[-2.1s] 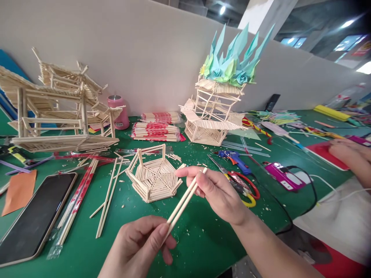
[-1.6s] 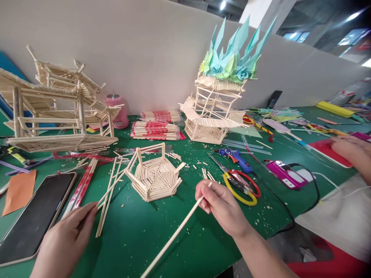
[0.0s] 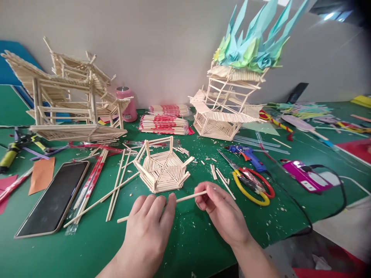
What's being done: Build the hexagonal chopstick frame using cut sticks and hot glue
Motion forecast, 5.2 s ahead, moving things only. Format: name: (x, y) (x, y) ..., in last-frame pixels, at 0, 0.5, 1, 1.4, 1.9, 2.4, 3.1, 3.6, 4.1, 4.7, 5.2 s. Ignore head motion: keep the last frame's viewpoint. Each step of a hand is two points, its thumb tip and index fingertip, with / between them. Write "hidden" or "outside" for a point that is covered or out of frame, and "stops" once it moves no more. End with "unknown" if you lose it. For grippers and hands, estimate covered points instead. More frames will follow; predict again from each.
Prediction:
wooden chopstick: (163, 205) (113, 205) (134, 224) (106, 202) (121, 199) (123, 192) (122, 188) (124, 187) (123, 188) (123, 185) (122, 183)
right hand: (207, 184)/(197, 192) (189, 236)/(176, 213) (178, 214)/(174, 220) (197, 182)/(194, 174) (180, 183)/(177, 182) (175, 189)/(172, 183) (176, 187)/(173, 179) (173, 187)/(171, 182) (174, 186)/(171, 180) (175, 186)/(170, 182) (176, 187)/(173, 180)

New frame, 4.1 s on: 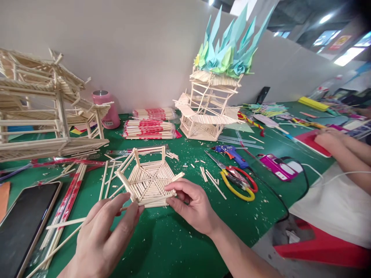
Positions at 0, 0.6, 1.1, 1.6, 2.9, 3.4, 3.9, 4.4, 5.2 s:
wooden chopstick: (107, 214) (107, 209) (106, 207) (107, 207) (114, 211) (113, 208) (116, 208) (112, 211) (112, 213)
hexagonal chopstick frame: (150, 181) (149, 182) (149, 182) (149, 182) (149, 191) (149, 195) (150, 196) stops
left hand: (131, 207)/(136, 206) (130, 207)/(135, 203) (128, 207)/(135, 203) (128, 208)/(137, 204) (131, 214)/(136, 214) (132, 210)/(134, 213) (136, 210)/(138, 213) stops
right hand: (167, 200)/(164, 193) (168, 199)/(163, 195) (170, 200)/(165, 192) (170, 199)/(165, 192) (163, 206)/(163, 201) (165, 203)/(167, 205) (165, 204)/(163, 200) (167, 203)/(165, 202) (166, 204)/(163, 196)

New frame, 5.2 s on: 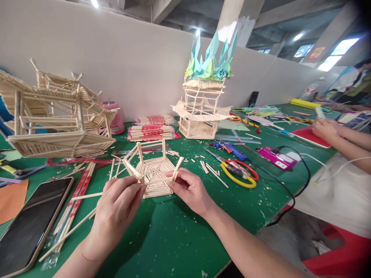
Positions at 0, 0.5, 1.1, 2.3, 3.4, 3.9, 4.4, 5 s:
wooden chopstick: (121, 189) (121, 187) (120, 186) (129, 193) (134, 189) (131, 190) (129, 195) (129, 194)
left hand: (141, 187)/(144, 189) (138, 187)/(143, 187) (137, 186)/(143, 187) (140, 192)/(144, 193) (145, 189)/(149, 189) (148, 188)/(152, 187) (151, 189)/(153, 190) (151, 188)/(152, 190)
right hand: (169, 183)/(165, 179) (169, 181)/(166, 180) (169, 181)/(168, 186) (168, 184)/(168, 187) (174, 183)/(173, 187) stops

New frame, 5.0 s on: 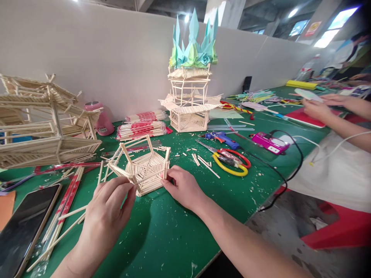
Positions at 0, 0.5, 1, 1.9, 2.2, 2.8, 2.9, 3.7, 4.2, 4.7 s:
wooden chopstick: (113, 196) (112, 195) (112, 195) (112, 195) (111, 195) (111, 195) (112, 194) (112, 196) (127, 197) (147, 198)
right hand: (164, 180)/(163, 185) (164, 180)/(163, 185) (164, 180)/(164, 185) (163, 180)/(164, 186) (164, 180)/(163, 184) (163, 180)/(163, 185) (163, 181)/(163, 185) (164, 180)/(164, 186) (210, 164)/(204, 157) (231, 162)/(228, 157)

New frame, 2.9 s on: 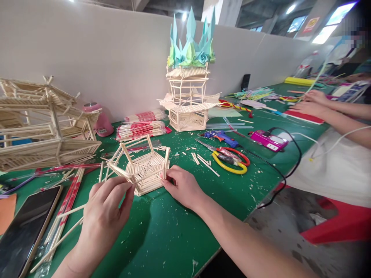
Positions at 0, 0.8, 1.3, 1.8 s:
wooden chopstick: (112, 195) (112, 196) (127, 197) (148, 198)
right hand: (163, 180)/(163, 185) (164, 179)/(165, 185) (209, 162)/(203, 156) (230, 160)/(227, 155)

